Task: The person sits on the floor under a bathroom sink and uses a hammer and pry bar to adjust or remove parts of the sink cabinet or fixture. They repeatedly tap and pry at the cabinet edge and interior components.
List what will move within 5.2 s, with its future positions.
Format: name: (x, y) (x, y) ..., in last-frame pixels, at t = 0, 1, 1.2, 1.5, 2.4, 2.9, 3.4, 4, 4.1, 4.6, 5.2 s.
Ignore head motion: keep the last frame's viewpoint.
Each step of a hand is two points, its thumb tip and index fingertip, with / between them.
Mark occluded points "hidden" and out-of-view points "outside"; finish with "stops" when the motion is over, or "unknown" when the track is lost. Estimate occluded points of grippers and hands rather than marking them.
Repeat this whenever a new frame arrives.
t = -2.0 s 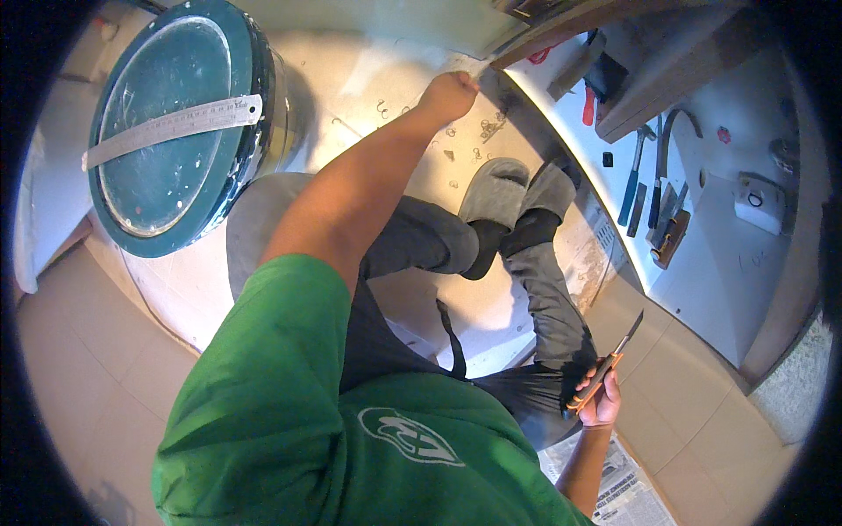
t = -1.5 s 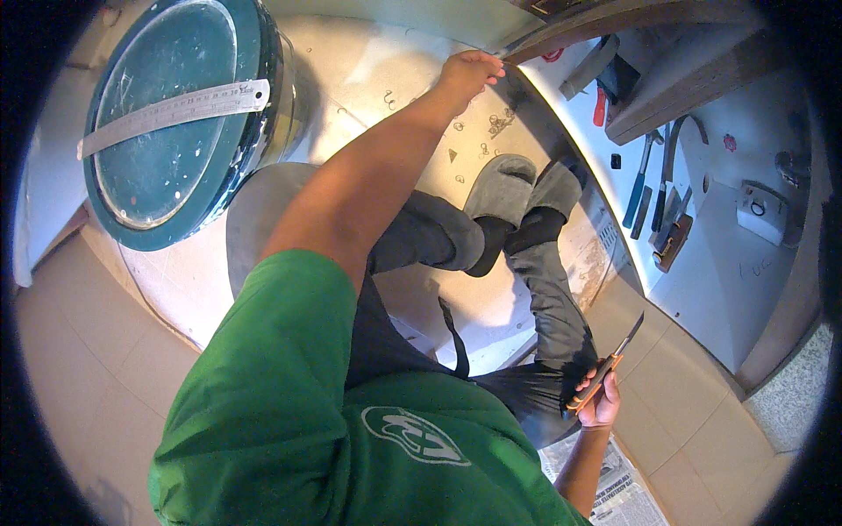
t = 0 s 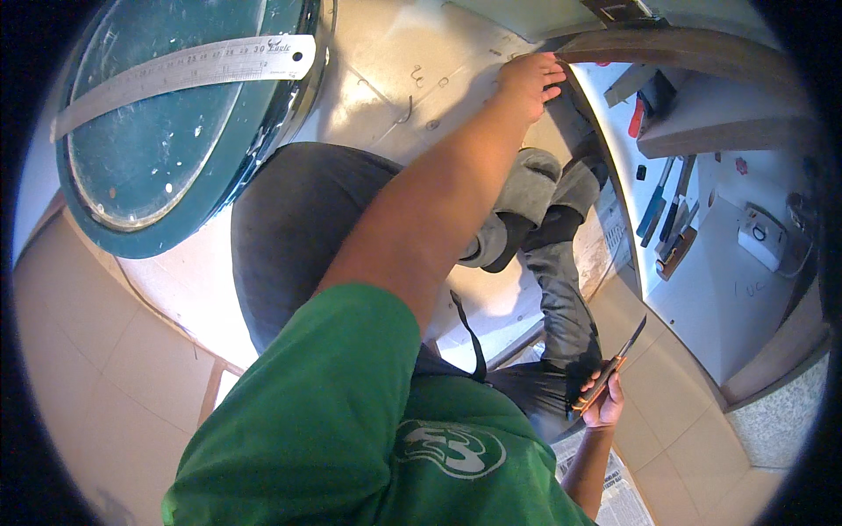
black and orange utility knife: (610, 370) (614, 367) (613, 367) (612, 366) (614, 361) (609, 165) (604, 110) (605, 105) (604, 105) (635, 152) (649, 212)
left hand: (550, 58)/(551, 58) (557, 60)/(553, 56) (558, 60)/(554, 55) (557, 62)/(555, 58) (557, 62)/(553, 58) (546, 109)/(551, 116) (603, 98)/(605, 111) (605, 95)/(607, 102) (600, 91)/(597, 95) (553, 74)/(547, 64) (553, 63)/(550, 64)
right hand: (618, 374)/(606, 361) (619, 373)/(608, 362) (619, 373)/(608, 362) (618, 372)/(608, 362) (620, 368)/(611, 357) (617, 204)/(624, 161) (613, 140)/(613, 102) (619, 130)/(615, 93) (619, 130)/(616, 93) (646, 192)/(651, 150) (648, 242)/(661, 209)

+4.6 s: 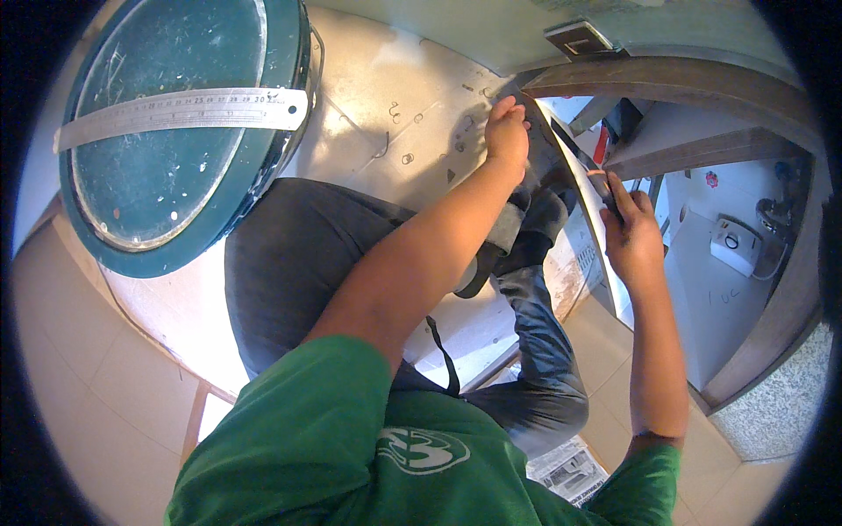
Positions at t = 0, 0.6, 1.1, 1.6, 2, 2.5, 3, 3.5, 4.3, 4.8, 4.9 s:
black and orange utility knife: (597, 179) (613, 234) (611, 244) (604, 242) (609, 227) (601, 222) (574, 150) (567, 131) stops
left hand: (522, 108)/(517, 98) (523, 97)/(520, 98) (521, 95)/(520, 97) (520, 92)/(523, 100) (519, 91)/(520, 99) (510, 107)/(512, 114) (547, 122)/(564, 146) (570, 119)/(572, 132) stops
right hand: (609, 215)/(613, 176) (613, 262)/(625, 230) (608, 271)/(622, 241) (604, 270)/(616, 239) (609, 256)/(621, 224) (603, 253)/(614, 218) (583, 173)/(580, 138) (579, 162)/(578, 128) (583, 159)/(585, 127) stops

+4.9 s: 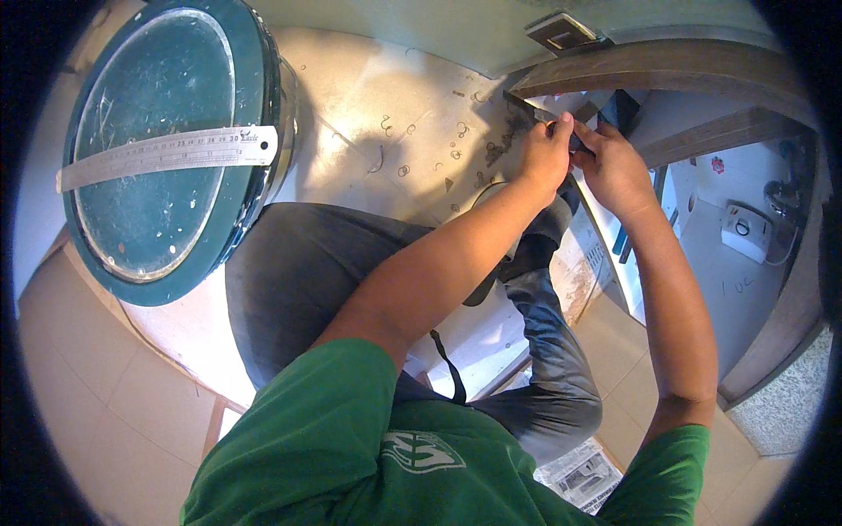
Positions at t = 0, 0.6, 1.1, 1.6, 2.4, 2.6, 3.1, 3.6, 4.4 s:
black and orange utility knife: (563, 129) (564, 131) (565, 134) (579, 140) stops
claw hammer with blue grip: (633, 201) (633, 201) (633, 201) (633, 201) (633, 201) (634, 208) (654, 253) (556, 238) (534, 166)
right hand: (580, 155)/(576, 121) (580, 156)/(579, 124) (578, 157)/(578, 125) (652, 174)/(664, 153) (621, 217)/(628, 216) (621, 218)/(627, 217) (632, 260)/(626, 266) (542, 254)/(554, 250) (515, 196)/(523, 186)

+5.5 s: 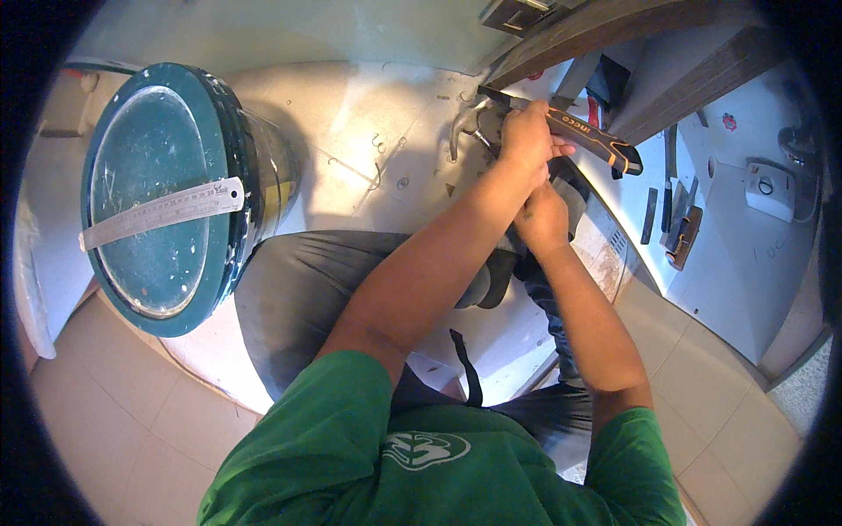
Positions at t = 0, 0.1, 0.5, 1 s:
claw hammer with blue grip: (501, 160) (502, 161) (507, 176) (510, 178)
right hand: (516, 190)/(524, 181) (515, 193)/(523, 183) (519, 203)/(528, 194) (522, 206)/(534, 201)

